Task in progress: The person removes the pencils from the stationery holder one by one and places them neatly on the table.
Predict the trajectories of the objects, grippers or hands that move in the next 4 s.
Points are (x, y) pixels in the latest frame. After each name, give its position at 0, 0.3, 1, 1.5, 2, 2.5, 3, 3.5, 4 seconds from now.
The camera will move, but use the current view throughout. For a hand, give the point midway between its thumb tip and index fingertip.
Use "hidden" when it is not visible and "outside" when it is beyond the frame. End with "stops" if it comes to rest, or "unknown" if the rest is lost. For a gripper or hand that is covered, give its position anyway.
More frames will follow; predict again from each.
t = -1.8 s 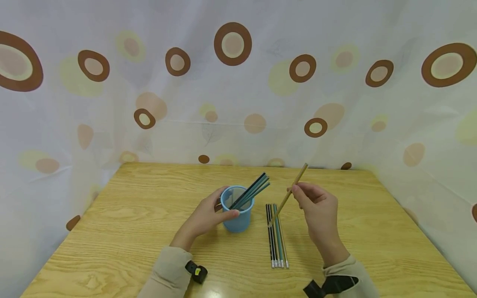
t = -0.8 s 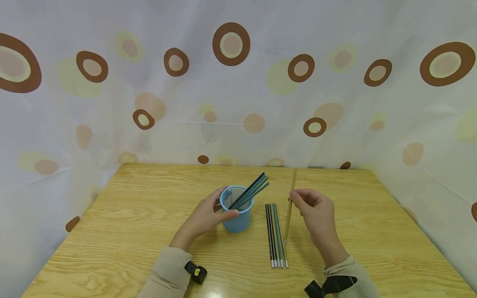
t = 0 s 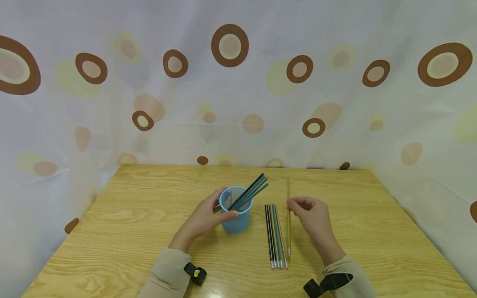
yellow pencil: (288, 217) (288, 219) (286, 223) (286, 225) (285, 229) (284, 232) stops
right hand: (291, 198) (290, 199) (288, 203) (288, 206) (288, 209) (287, 214) (287, 216) stops

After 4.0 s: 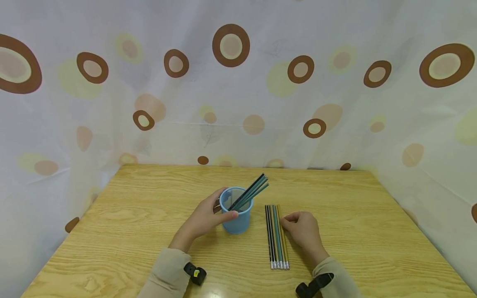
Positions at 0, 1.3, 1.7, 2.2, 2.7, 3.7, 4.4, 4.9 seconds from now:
right hand: (286, 218) (287, 217) (287, 214) (285, 210) (278, 205) (266, 201) (260, 196) (256, 196)

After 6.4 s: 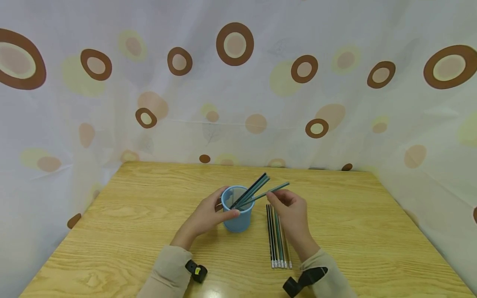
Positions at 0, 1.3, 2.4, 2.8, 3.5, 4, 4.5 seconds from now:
teal pencil: (263, 195) (276, 190) (285, 188) (286, 187) (290, 195) (293, 198) (293, 205)
right hand: (272, 192) (287, 187) (295, 185) (297, 184) (297, 186) (299, 188) (299, 190)

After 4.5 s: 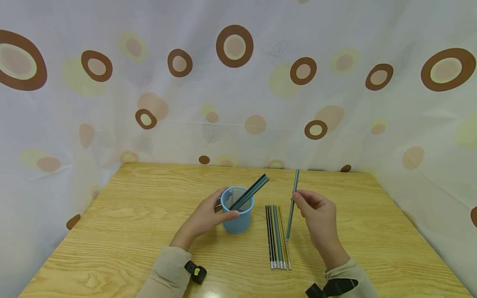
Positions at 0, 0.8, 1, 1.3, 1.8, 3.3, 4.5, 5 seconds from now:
teal pencil: (292, 206) (292, 212) (292, 213) (291, 216) (291, 218) (291, 225) (291, 232) (289, 233)
right hand: (298, 191) (295, 195) (295, 196) (295, 198) (294, 200) (293, 206) (292, 213) (291, 215)

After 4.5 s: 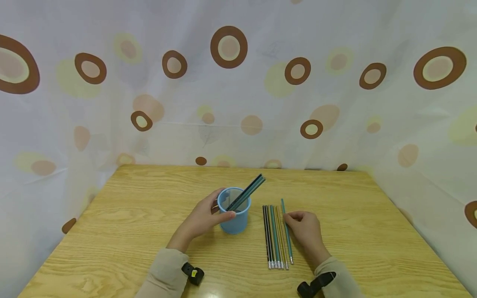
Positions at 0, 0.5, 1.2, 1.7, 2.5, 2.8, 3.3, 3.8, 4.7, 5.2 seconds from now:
right hand: (289, 213) (288, 214) (287, 215) (287, 216) (286, 217) (286, 217) (288, 215) (286, 211) (281, 204) (277, 201)

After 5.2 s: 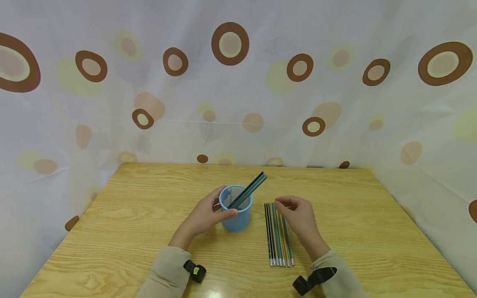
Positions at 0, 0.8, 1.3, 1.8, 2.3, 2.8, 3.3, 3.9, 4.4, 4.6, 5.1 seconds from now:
dark teal pencil: (248, 194) (248, 194) (248, 194) (248, 194) (248, 194) (248, 194) (248, 194) (249, 194) (251, 194) (254, 193) (259, 191)
right hand: (278, 200) (272, 197) (268, 197) (262, 195) (260, 194) (256, 192) (254, 192) (254, 192) (258, 190) (260, 189) (265, 188)

